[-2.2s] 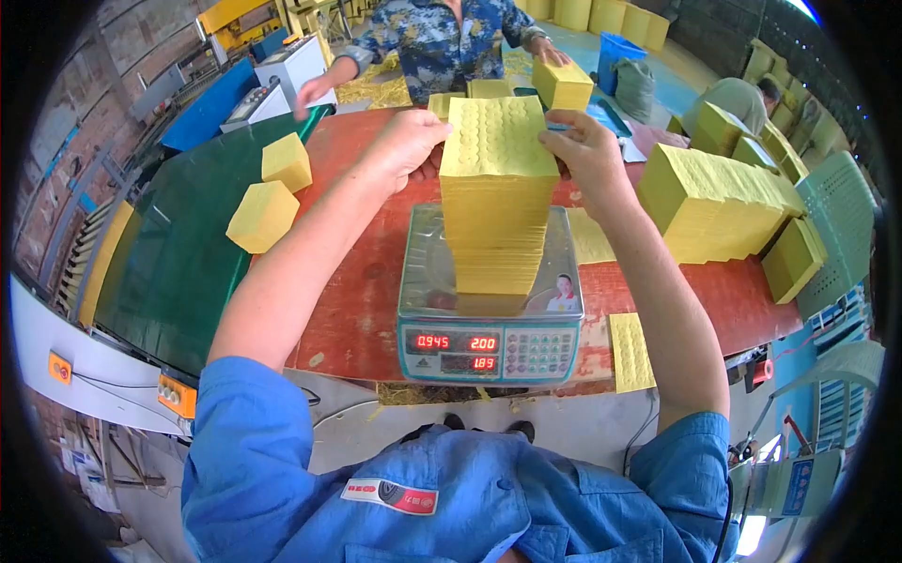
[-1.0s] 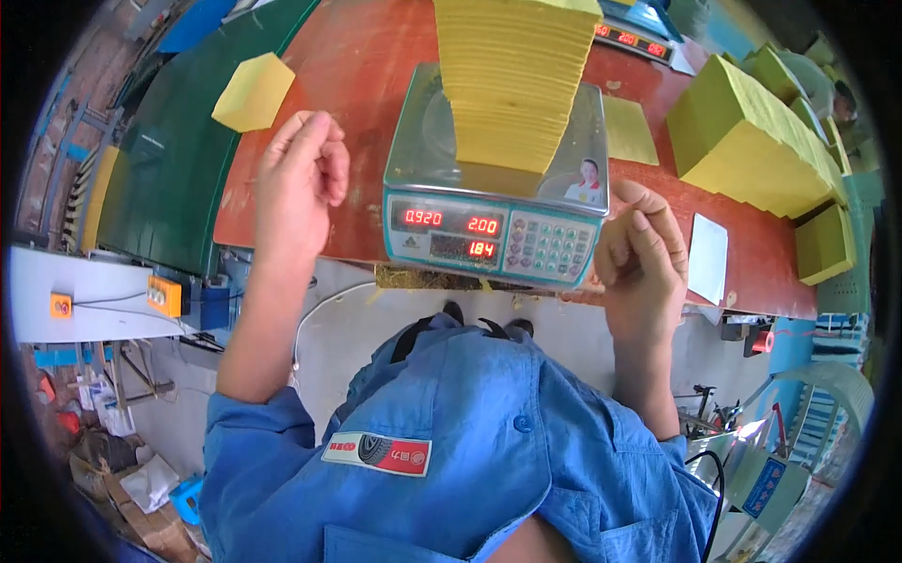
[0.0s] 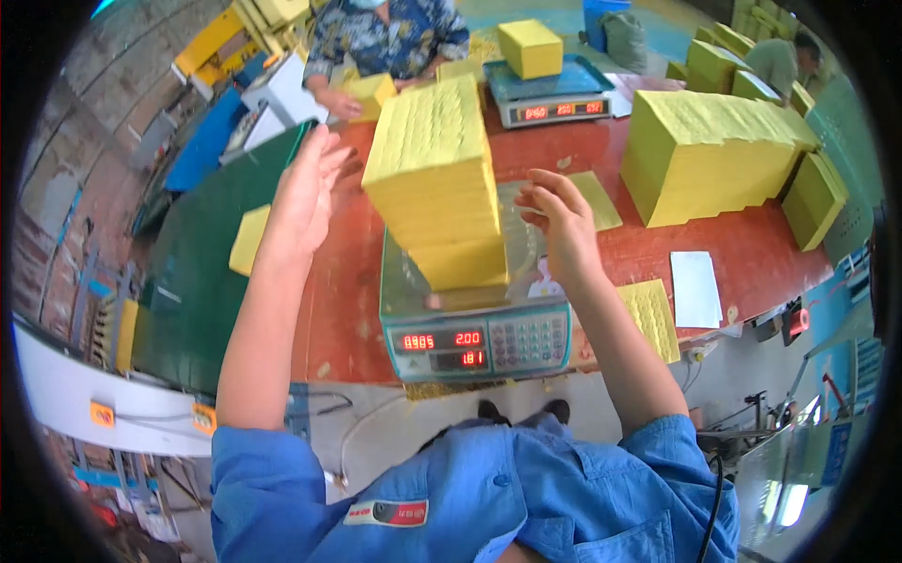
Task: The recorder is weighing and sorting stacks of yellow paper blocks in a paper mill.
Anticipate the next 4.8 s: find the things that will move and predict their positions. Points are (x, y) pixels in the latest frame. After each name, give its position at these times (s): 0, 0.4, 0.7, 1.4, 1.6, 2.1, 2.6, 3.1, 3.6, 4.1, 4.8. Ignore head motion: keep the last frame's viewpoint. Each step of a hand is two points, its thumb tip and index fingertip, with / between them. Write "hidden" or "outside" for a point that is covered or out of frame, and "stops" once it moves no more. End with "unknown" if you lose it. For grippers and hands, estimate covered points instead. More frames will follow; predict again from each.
tall yellow paper stack: (440, 183) (435, 196) (454, 232) (617, 267) (711, 247) (779, 218) (787, 210) (818, 201) hidden hidden (806, 207)
left hand: (317, 130)/(334, 137) (402, 142)/(420, 155) (395, 195)/(417, 206) (585, 216)/(595, 229) (734, 223)/(721, 229) (807, 197)/(785, 202) (809, 185)/(789, 193) (826, 226)/(816, 227) (484, 393)/(475, 360) (230, 428)/(219, 423) (224, 428)/(218, 423)
right hand: (540, 187)/(531, 175) (496, 172)/(484, 174) (549, 293)/(553, 270) (669, 317)/(651, 305) (749, 285)/(735, 279) (804, 252)/(801, 246) (797, 258)/(804, 255) (806, 259)/(808, 247) (549, 375)/(529, 357) (333, 418)/(320, 411) (333, 414)/(327, 410)

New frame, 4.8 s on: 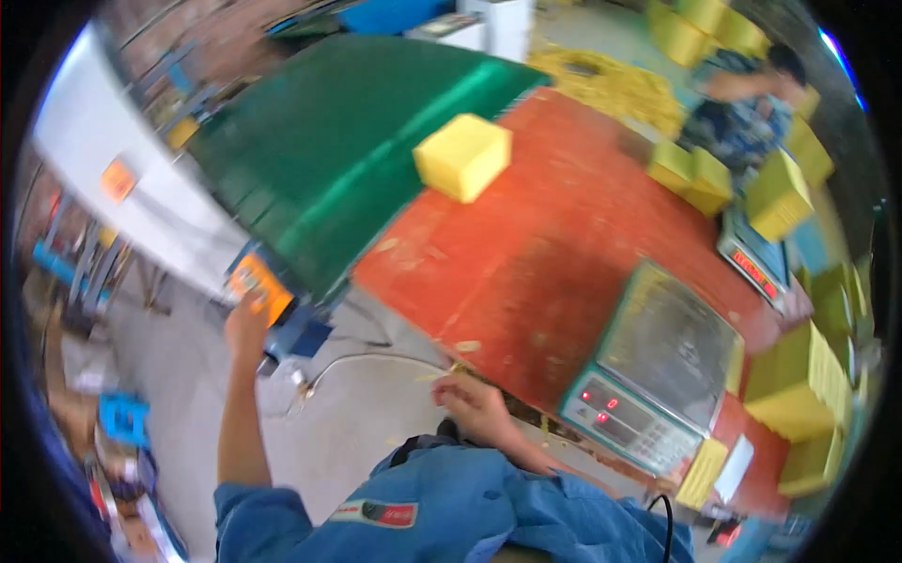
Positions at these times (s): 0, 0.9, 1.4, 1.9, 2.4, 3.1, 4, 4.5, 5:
yellow paper block: (462, 156) (462, 156) (515, 220) (511, 328) (493, 338) (475, 350) (507, 275) (558, 224) (630, 269)
left hand: (263, 307)/(256, 295) (419, 136)/(417, 137) (489, 220)/(497, 206) (503, 299)/(522, 246) (458, 339)/(463, 330) (442, 347)/(461, 343) (452, 262)/(491, 265) (524, 220)/(563, 231) (613, 275)/(631, 276)
right hand: (443, 398)/(436, 388) (460, 354)/(458, 344) (519, 335)/(518, 320) (531, 345)/(556, 320) (504, 368)/(535, 346) (512, 442)/(526, 413) (488, 420)/(489, 395) (501, 421)/(498, 404) (564, 449)/(555, 431)

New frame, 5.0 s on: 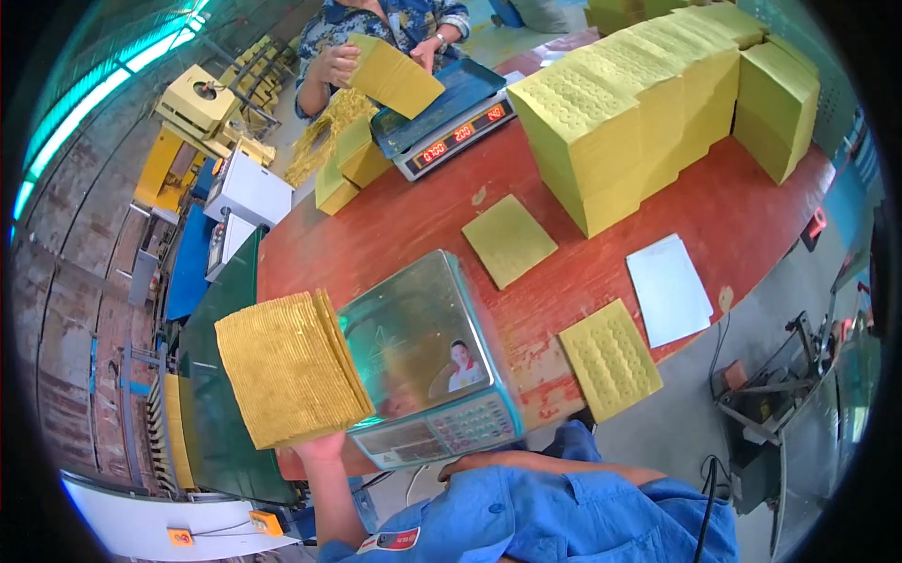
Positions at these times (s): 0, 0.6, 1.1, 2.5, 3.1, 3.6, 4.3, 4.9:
yellow paper block: (293, 369) (299, 356) (342, 378) (378, 340) (384, 351) stops
left hand: (270, 401)/(300, 369) (276, 390)/(302, 356) (293, 415)/(316, 383) (366, 371)/(381, 355) (317, 409)/(281, 379) (349, 257)/(333, 225) (361, 154)/(347, 144) (391, 144)/(366, 133)
right hand: (455, 468)/(444, 458) (457, 444)/(443, 435) (458, 477)/(442, 468) (356, 377)/(339, 347) (392, 421)/(365, 391) (570, 414)/(566, 401) (574, 416)/(573, 407) (574, 419)/(577, 411)

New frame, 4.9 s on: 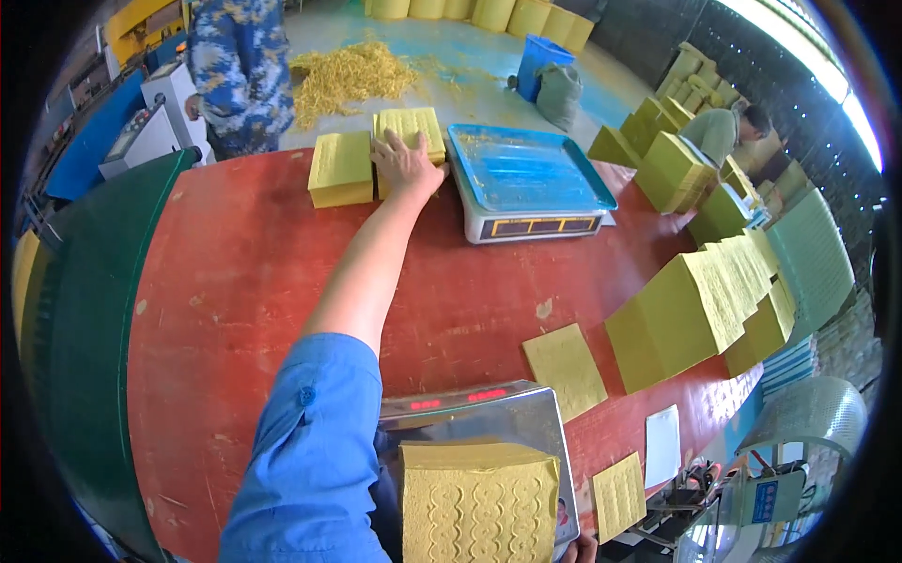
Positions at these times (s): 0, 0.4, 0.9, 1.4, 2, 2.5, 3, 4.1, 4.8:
yellow paper block: (409, 146) (411, 147) (412, 154) (418, 156) (365, 295) (250, 384) (250, 384) (296, 510) outside
yellow paper sheet: hidden hidden hidden hidden (369, 273) (227, 396) (84, 351) (181, 419) (181, 419)
left hand: (443, 168)/(419, 133) (438, 179)/(422, 147) (444, 162)/(421, 127) (442, 176)/(429, 140) (346, 351)/(357, 283) (239, 448)/(220, 404) (81, 374)/(89, 380) (256, 556)/(255, 528) outside
right hand: (574, 543)/(574, 536) (573, 544)/(573, 536) (570, 545)/(571, 537) (571, 545)/(575, 536) (566, 536)/(565, 530) (567, 527)/(565, 520) outside outside outside

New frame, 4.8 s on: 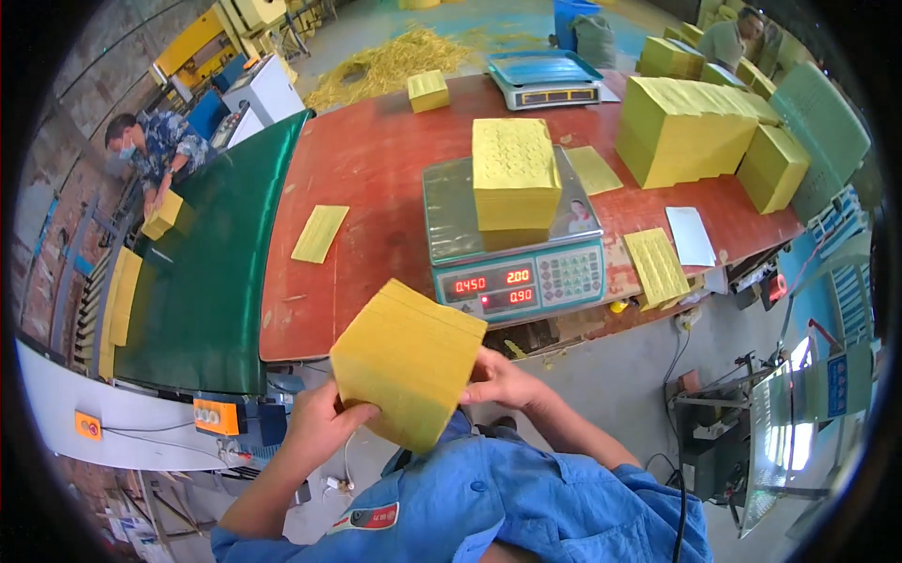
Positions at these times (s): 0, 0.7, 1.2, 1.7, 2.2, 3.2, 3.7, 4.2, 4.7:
yellow paper block: (407, 362) (431, 337) (419, 339) (535, 371) (664, 368) (515, 123) (517, 125) stops
left hand: (372, 413)/(357, 391) (334, 307)/(365, 279) (371, 273)/(420, 281) (535, 283)/(566, 313) (584, 321)/(626, 342) (441, 94)/(474, 135) (452, 104)/(484, 127) (440, 110)/(470, 133) (454, 134)/(489, 133)
right hand: (457, 400)/(437, 345) (463, 350)/(420, 340) (478, 237)/(483, 195) (598, 309)/(529, 286) (725, 327)/(661, 327) (559, 95)/(545, 111) (550, 104)/(547, 133) (568, 100)/(552, 125) (558, 123)/(545, 122)

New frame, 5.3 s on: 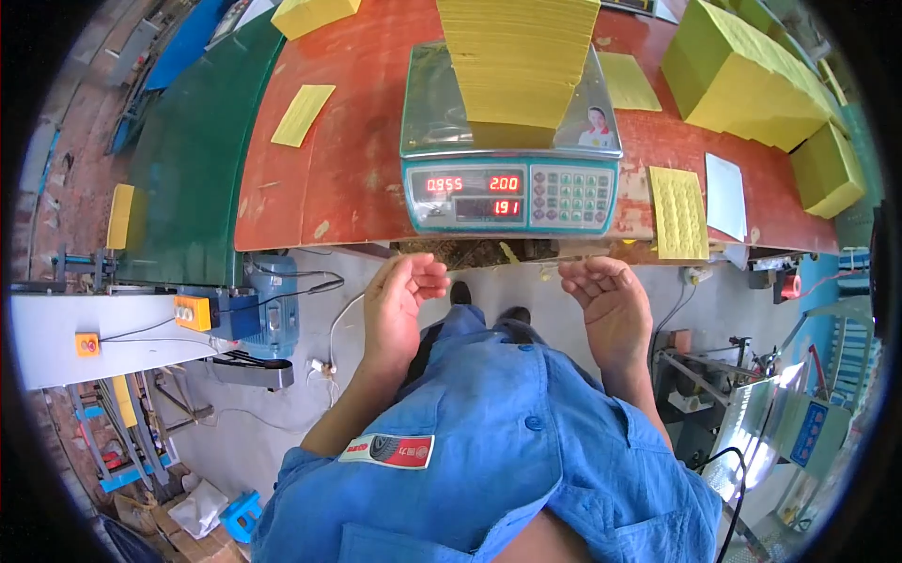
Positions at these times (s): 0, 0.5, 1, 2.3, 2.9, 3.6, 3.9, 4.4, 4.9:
yellow paper sheet: (303, 115) (303, 115) (303, 115) (303, 115) (303, 115) (303, 115) (303, 115) (309, 133) (342, 225)
embossed yellow paper sheets: hidden hidden hidden (660, 223) (684, 262) (679, 237) (584, 206) (423, 212) (394, 208)
left hand: (402, 263)/(428, 259) (410, 266)/(431, 267) (346, 202)/(362, 204) (620, 286)/(633, 281) (635, 249)/(627, 251) (495, 186)/(498, 201) (297, 163)/(297, 164) (328, 160)/(325, 162) (338, 260)/(348, 271)
right hand: (629, 273)/(594, 264) (602, 280)/(574, 273) (533, 257)/(512, 250) (699, 249)/(658, 218) (725, 290)/(724, 262) (719, 224)/(709, 209) (643, 179)/(636, 173) (476, 223)/(478, 202) (420, 236)/(423, 216)

